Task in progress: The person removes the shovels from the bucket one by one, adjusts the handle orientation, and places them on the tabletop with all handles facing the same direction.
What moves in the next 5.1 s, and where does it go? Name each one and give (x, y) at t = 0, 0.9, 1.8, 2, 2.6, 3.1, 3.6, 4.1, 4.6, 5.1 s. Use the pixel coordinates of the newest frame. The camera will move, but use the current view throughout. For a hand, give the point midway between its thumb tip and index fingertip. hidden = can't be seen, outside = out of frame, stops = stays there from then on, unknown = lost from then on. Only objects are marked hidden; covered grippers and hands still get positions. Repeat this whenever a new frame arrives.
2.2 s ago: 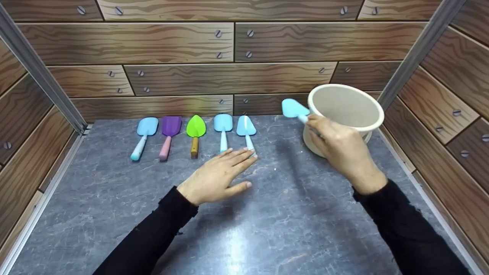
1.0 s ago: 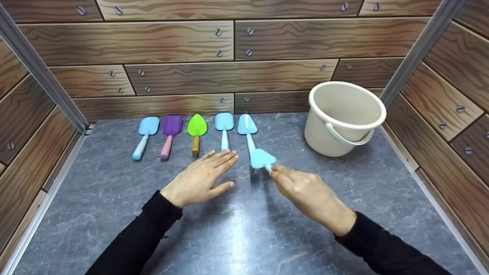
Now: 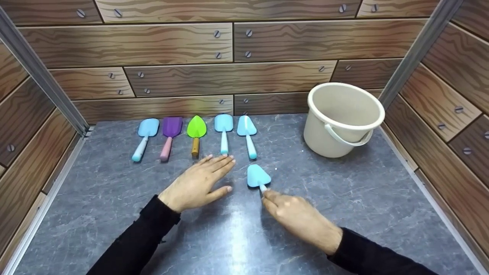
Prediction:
light blue pointed shovel: (261, 184) (258, 195) stops
left hand: (241, 178) (247, 180) (265, 170) (269, 169) (282, 170) stops
right hand: (274, 203) (268, 201) (298, 126) (307, 116) (330, 111) (331, 122) (337, 137) (340, 135) (344, 115) (345, 103)

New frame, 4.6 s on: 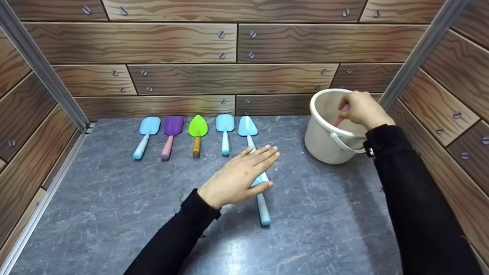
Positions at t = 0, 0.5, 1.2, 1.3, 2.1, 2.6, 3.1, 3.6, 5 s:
purple shovel with pink handle: (340, 118) (341, 113) (343, 99) (344, 96) (334, 81) (311, 94) (292, 112) (278, 127) (248, 160)
right hand: (344, 118) (346, 106) (357, 86) (361, 82) (350, 73) (328, 91) (310, 114) (297, 129) (278, 146)

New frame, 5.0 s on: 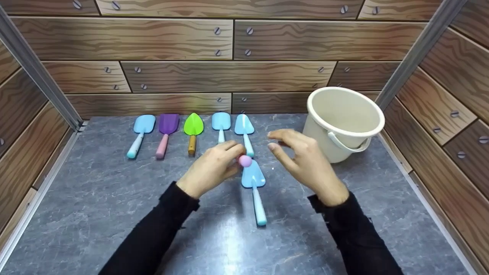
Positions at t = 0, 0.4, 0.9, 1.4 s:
purple shovel with pink handle: (244, 160) (234, 172) (226, 183) (222, 188)
left hand: (250, 165) (238, 177) (237, 190) (232, 187)

